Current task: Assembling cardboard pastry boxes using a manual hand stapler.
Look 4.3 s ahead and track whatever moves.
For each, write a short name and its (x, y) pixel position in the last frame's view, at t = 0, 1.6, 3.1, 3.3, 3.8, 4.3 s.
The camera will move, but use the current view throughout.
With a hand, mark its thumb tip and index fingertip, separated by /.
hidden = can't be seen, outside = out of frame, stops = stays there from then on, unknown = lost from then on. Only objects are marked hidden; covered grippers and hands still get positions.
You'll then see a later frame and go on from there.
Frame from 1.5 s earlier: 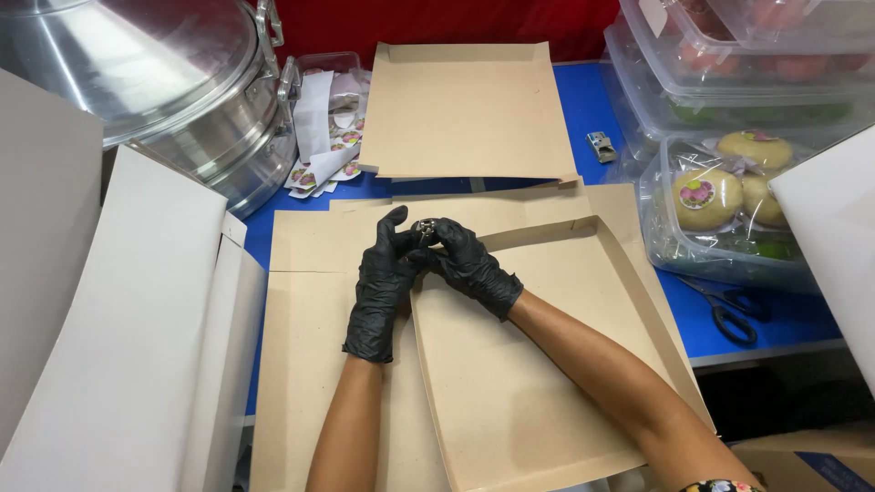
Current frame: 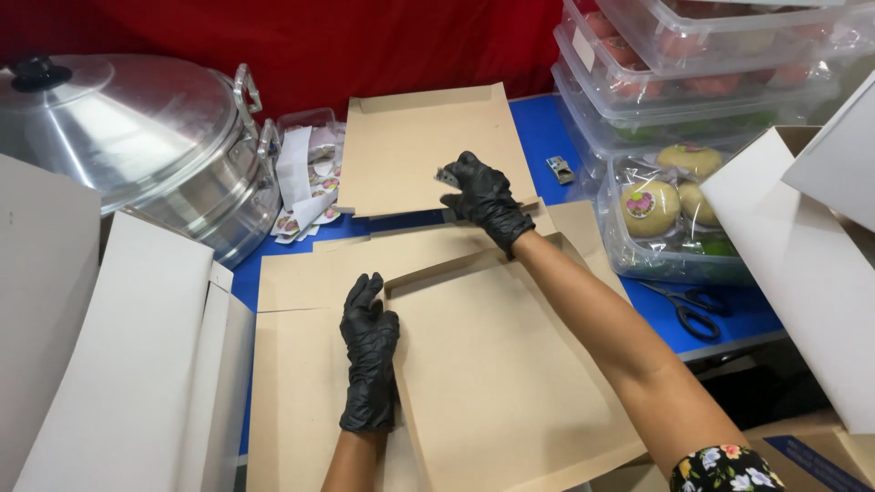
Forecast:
small metal hand stapler: (448, 176) hidden (473, 248) (486, 264) (483, 274) (451, 251)
brown cardboard box tray: (513, 366) (424, 204) (424, 158) stops
brown cardboard box tray: hidden (473, 359) (453, 355) (482, 377) stops
left hand: (391, 313)/(378, 278) (303, 146)/(292, 124) (334, 290)/(315, 260) (350, 331)/(333, 290) (346, 290)/(342, 287) (354, 296)/(351, 295)

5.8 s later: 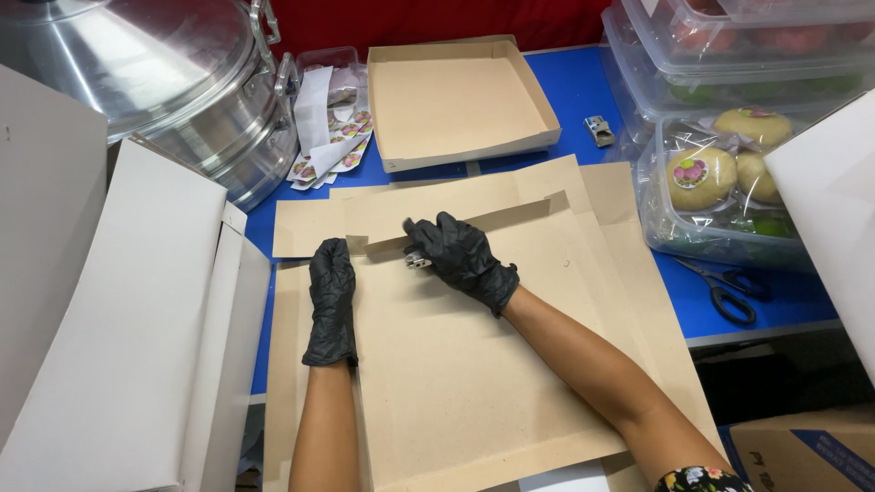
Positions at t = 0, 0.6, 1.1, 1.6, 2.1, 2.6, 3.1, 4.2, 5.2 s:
small metal hand stapler: (417, 258) (414, 246) (416, 249) (386, 249) (430, 174) (499, 217) (503, 217) (455, 186) (408, 252)
brown cardboard box tray: (485, 348) (482, 344) (488, 344) (490, 344) (474, 336) (482, 370) (485, 371) (437, 348) (554, 330)
left hand: (345, 244)/(338, 241) (345, 259)/(337, 243) (362, 241)/(365, 223) (375, 235)/(369, 228) (402, 218)/(401, 197) (431, 260)/(432, 238) (441, 275)/(444, 252) (425, 206)/(426, 185) (403, 259)/(397, 250)
right hand: (416, 251)/(415, 240) (415, 251)/(400, 224) (414, 251)/(404, 231) (384, 257)/(380, 232) (434, 198)/(438, 180) (505, 244)/(503, 222) (506, 238)/(503, 221) (449, 206)/(455, 193) (401, 256)/(404, 243)

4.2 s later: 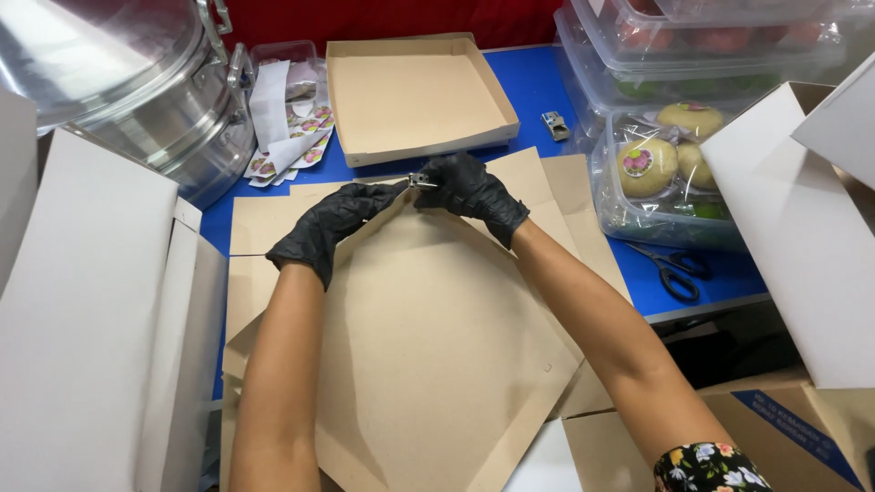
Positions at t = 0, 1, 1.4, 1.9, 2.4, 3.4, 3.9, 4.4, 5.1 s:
small metal hand stapler: (422, 180) (377, 247) (425, 189) (553, 205) (550, 211) (415, 234) (461, 204) (440, 209) (419, 223)
brown cardboard box tray: (410, 342) (524, 318) (526, 316) (512, 318) (514, 318) (540, 307) stops
left hand: (394, 200)/(393, 180) (373, 255)/(366, 247) (370, 250)/(367, 245) (370, 249)/(366, 245) (371, 250)/(366, 245) (394, 235)/(389, 235) stops
right hand: (418, 200)/(423, 187) (371, 252)/(373, 238) (390, 209)/(397, 190) (555, 229)/(560, 198) (549, 225)/(557, 204) (404, 245)/(413, 225) (425, 206)/(430, 197) (462, 175)/(429, 189) (402, 234)/(408, 203)

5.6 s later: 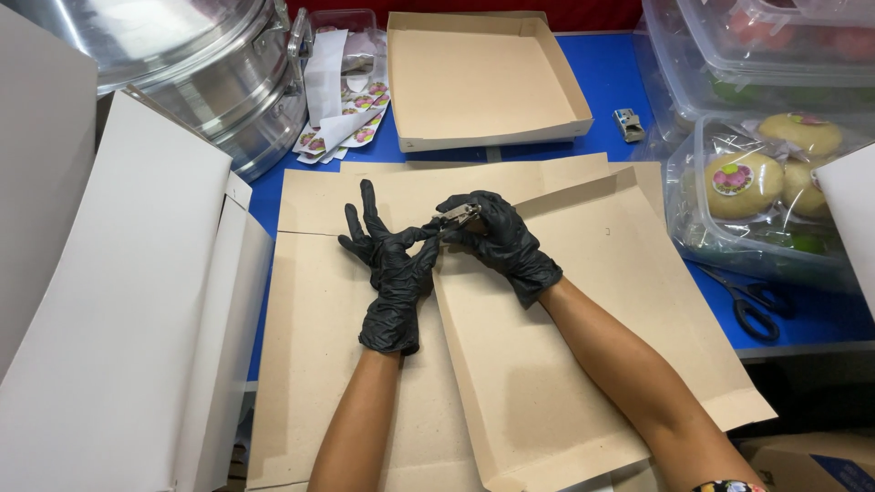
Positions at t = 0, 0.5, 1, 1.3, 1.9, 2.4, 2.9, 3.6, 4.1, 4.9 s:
small metal hand stapler: (458, 216) (453, 211) (452, 208) (452, 207) (448, 210) (523, 161) (554, 202) (512, 172) (493, 206) (530, 193)
brown cardboard box tray: (591, 331) (592, 333) (592, 327) (591, 327) (593, 327) (580, 340) (502, 354) (500, 354) (512, 355) (504, 345)
left hand: (444, 239)/(434, 219) (450, 246)/(436, 227) (456, 235)/(432, 188) (455, 233)/(432, 189) (449, 231)/(438, 215) (411, 266)/(424, 218) (432, 237)/(423, 213) (473, 207)/(476, 195) (465, 216)/(462, 209) (390, 220)/(388, 219)
right hand: (438, 234)/(445, 212) (434, 229)/(437, 218) (435, 232)/(437, 209) (435, 235)/(438, 211) (434, 227)/(446, 219) (512, 153)/(508, 150) (541, 232)/(559, 206) (499, 199)/(500, 178) (490, 215)/(486, 201) (520, 205)/(531, 187)

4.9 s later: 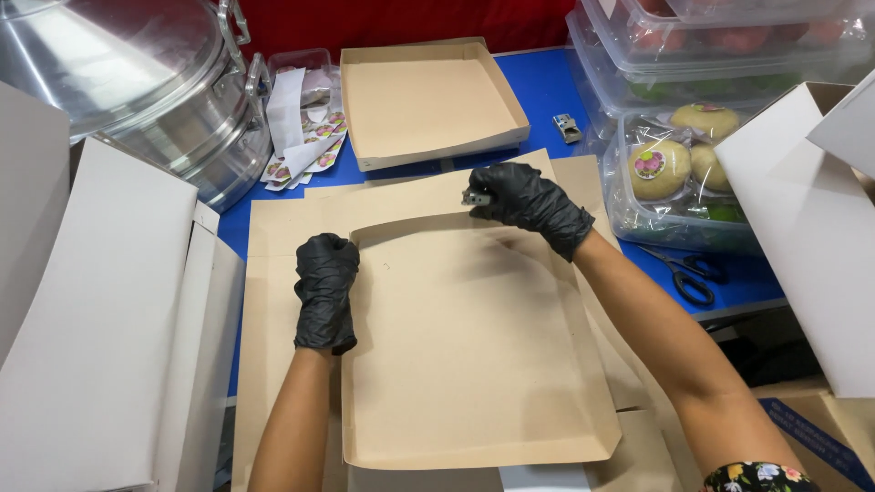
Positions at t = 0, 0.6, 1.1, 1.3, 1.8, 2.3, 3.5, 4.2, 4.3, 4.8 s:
small metal hand stapler: (477, 198) (480, 249) (427, 246) (437, 249) (476, 239) (485, 235) (511, 192) (500, 202) (501, 203) (521, 187)
brown cardboard box tray: (472, 342) (485, 355) (495, 350) (499, 347) (500, 349) (493, 350) (396, 339) stops
left hand: (353, 237)/(352, 237) (362, 256)/(360, 255) (371, 253)/(369, 250) (370, 254)/(368, 250) (389, 241)/(389, 237) (411, 231)/(411, 214) (486, 217)/(481, 197) (481, 211)/(475, 196) (484, 208)/(477, 201) (489, 220)/(475, 202)
right hand: (470, 210)/(477, 192) (458, 256)/(467, 248) (426, 243)/(432, 239) (421, 255)/(428, 252) (451, 228)/(443, 242) (455, 246)/(462, 247) (493, 206)/(495, 182) (486, 221)/(489, 192) (486, 222)/(489, 194) (523, 186)/(515, 179)

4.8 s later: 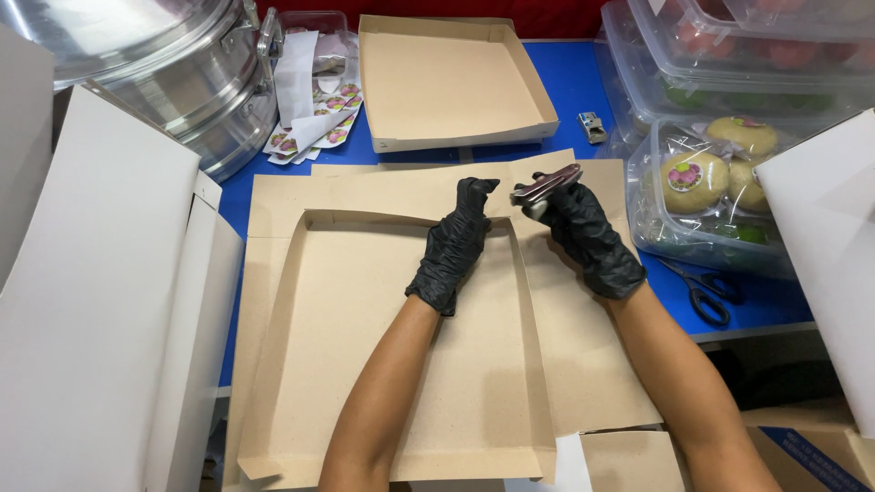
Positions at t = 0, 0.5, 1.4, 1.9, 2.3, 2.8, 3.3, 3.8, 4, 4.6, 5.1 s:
small metal hand stapler: (545, 187) (545, 189) (506, 202) (512, 194) (513, 194) (534, 185) (612, 189) (539, 212) (514, 219) (520, 208) (455, 165)
brown cardboard box tray: (401, 335) (395, 341) (403, 348) (408, 343) (409, 343) (413, 339) (470, 318) (483, 358) (468, 359) (466, 357) (457, 340)
left hand: (510, 220)/(495, 198) (511, 211)/(497, 202) (505, 235)/(495, 172) (515, 220)/(505, 185) (512, 222)/(505, 177) (482, 233)/(502, 166) (389, 203)/(392, 162) (379, 274)/(369, 251) (461, 216)/(465, 185) (475, 218)/(478, 200) (394, 196)/(404, 173)
right hand: (549, 187)/(538, 178) (534, 197)/(542, 170) (496, 213)/(500, 198) (498, 210)/(502, 195) (495, 210)/(500, 201) (517, 193)/(523, 179) (594, 179)/(590, 172) (527, 238)/(538, 219) (503, 243)/(511, 221) (503, 235)/(508, 223) (443, 195)/(452, 175)

